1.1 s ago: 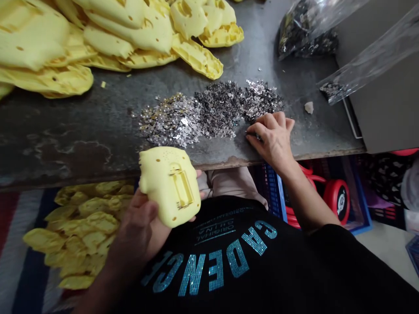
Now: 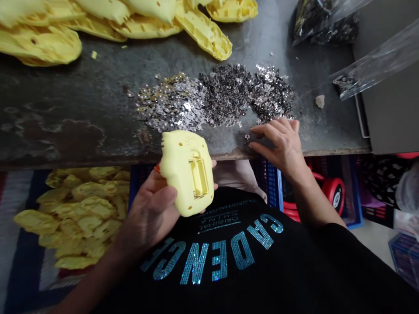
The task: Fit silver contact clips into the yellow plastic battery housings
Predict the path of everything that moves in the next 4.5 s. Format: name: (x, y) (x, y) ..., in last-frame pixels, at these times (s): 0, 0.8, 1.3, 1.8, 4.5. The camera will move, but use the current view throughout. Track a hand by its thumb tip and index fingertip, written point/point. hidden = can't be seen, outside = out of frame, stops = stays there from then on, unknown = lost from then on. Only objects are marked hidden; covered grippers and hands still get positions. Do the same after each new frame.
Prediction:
yellow plastic battery housing: (188, 172) (207, 181) (199, 194) (204, 195) hidden
silver contact clip: (247, 137) (235, 157) (214, 174) (216, 176) hidden
left hand: (165, 184)/(189, 153) (182, 186)/(212, 157) (173, 189)/(214, 179) (180, 188)/(219, 178) (52, 173)/(137, 168)
right hand: (250, 140)/(253, 135) (238, 160)/(239, 159) (216, 187)/(220, 180) (225, 188)/(220, 185) (95, 204)/(37, 199)

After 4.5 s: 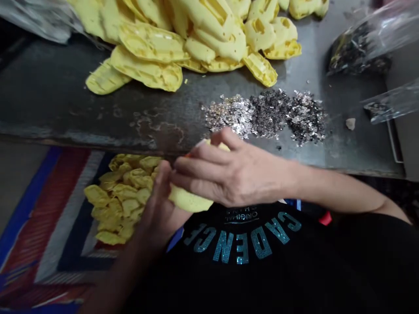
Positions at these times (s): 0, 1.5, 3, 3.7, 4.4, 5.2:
yellow plastic battery housing: (196, 179) (248, 177) (254, 182) (255, 191) (256, 192) (264, 195)
silver contact clip: hidden (292, 145) (290, 157) (274, 168) (273, 170) hidden
left hand: (166, 157)/(202, 161) (239, 162)/(255, 162) (244, 163)/(266, 166) (249, 177)/(262, 160) (247, 178)/(267, 171) (265, 202)/(266, 169)
right hand: (199, 179)/(167, 171) (294, 147)/(292, 148) (296, 158)/(293, 158) (280, 173)/(277, 172) (282, 179)/(275, 174) (274, 177)/(272, 167)

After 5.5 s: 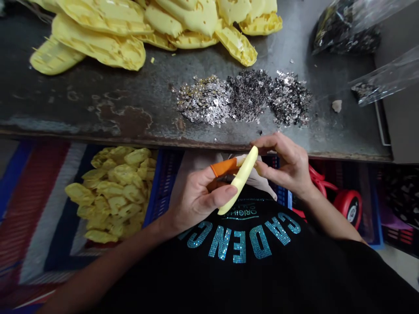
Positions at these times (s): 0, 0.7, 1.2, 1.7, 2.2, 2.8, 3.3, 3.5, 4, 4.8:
yellow plastic battery housing: (239, 180) (182, 199) (164, 163) (211, 174) (215, 177) (218, 169) (231, 168) (238, 172) (228, 163) (217, 158)
silver contact clip: hidden hidden hidden (207, 186) (213, 187) (219, 186) (223, 184) (225, 183) (228, 181) (218, 177)
silver contact clip: hidden hidden hidden (211, 155) (217, 160) (224, 156) hidden hidden hidden hidden
right hand: (252, 163)/(252, 152) (198, 184)/(199, 174) (215, 137)/(218, 142) (207, 162)/(212, 155) (212, 174)/(219, 147) (221, 158)/(223, 143) (237, 164)/(236, 143) (245, 170)/(246, 149) (265, 132)/(265, 132) (264, 119)/(260, 123)

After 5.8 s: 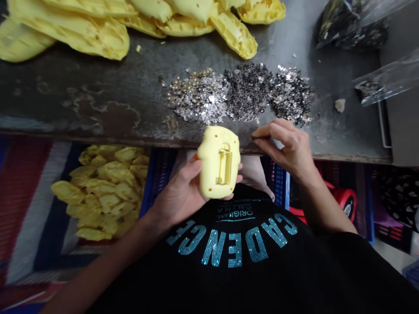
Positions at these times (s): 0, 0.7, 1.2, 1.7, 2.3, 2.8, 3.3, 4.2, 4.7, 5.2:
yellow plastic battery housing: (219, 162) (218, 172) (221, 171) (220, 170) (221, 166) hidden hidden hidden hidden hidden
yellow plastic battery housing: (234, 34) (234, 34) (234, 34) (234, 34) (234, 34) (229, 26) (253, 31) (234, 116) (222, 170) (225, 180)
silver contact clip: (253, 140) (223, 157) (232, 156) (230, 155) hidden hidden hidden hidden hidden hidden
silver contact clip: hidden hidden hidden hidden hidden hidden hidden (273, 123) (272, 132) (245, 152)
left hand: (204, 158)/(228, 148) (201, 159)/(232, 157) (204, 158)/(236, 156) (203, 163)/(233, 156) (219, 181)/(223, 158) unknown
right hand: (254, 139)/(252, 140) (233, 165)/(224, 164) (243, 162)/(231, 164) (242, 167)/(232, 156) (229, 160)/(225, 128) (215, 72)/(213, 53) (258, 47)/(256, 46) (273, 127)/(275, 127) (274, 136)/(272, 133) (252, 157)/(248, 156)

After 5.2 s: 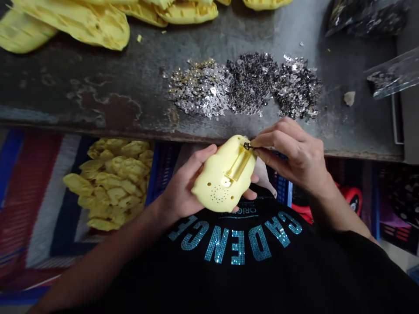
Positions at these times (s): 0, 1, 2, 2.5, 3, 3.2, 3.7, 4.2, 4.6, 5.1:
yellow plastic battery housing: (226, 174) (228, 175) (244, 172) (243, 178) (200, 154) (178, 141) (176, 151) (182, 153) (205, 168) (212, 174)
silver contact clip: (247, 146) (250, 149) hidden hidden hidden (200, 165) (195, 174) (200, 174) (209, 190) (215, 193)
silver contact clip: hidden hidden hidden hidden hidden hidden (230, 123) (230, 124) (217, 145) (220, 158)
left hand: (220, 143)/(251, 158) (222, 145)/(253, 158) (246, 198)/(247, 151) (219, 190)/(232, 154) unknown
right hand: (254, 151)/(250, 150) (262, 154)/(250, 152) (250, 161)/(248, 144) (248, 159)/(250, 143) (256, 126)/(253, 124) (250, 117)/(246, 116) (243, 124)/(240, 124) (233, 126)/(236, 130) (221, 148)/(229, 149) (222, 161)/(231, 161)

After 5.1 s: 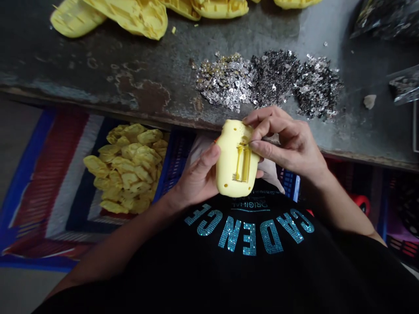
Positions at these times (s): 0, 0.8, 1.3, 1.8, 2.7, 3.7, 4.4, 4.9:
yellow plastic battery housing: (236, 159) (240, 160) (241, 162) (241, 162) (243, 159) (247, 156) (230, 137) (235, 153)
silver contact clip: (236, 177) (241, 176) (241, 177) (243, 179) hidden hidden (230, 156) (233, 168)
silver contact clip: hidden hidden hidden hidden hidden hidden (268, 126) (253, 141)
left hand: (223, 138)/(248, 137) (232, 141)/(251, 139) (232, 143)/(252, 132) (227, 145)/(247, 132) (237, 150)/(244, 135) (240, 163)/(243, 138) (215, 129)/(237, 126) (222, 135)/(248, 145)
right hand: (249, 146)/(253, 149) (251, 145)/(258, 149) (247, 147)/(252, 147) (249, 147)/(252, 150) (250, 154)/(245, 124) (255, 151)/(258, 120) (272, 123)/(269, 123) (257, 146)/(256, 143)

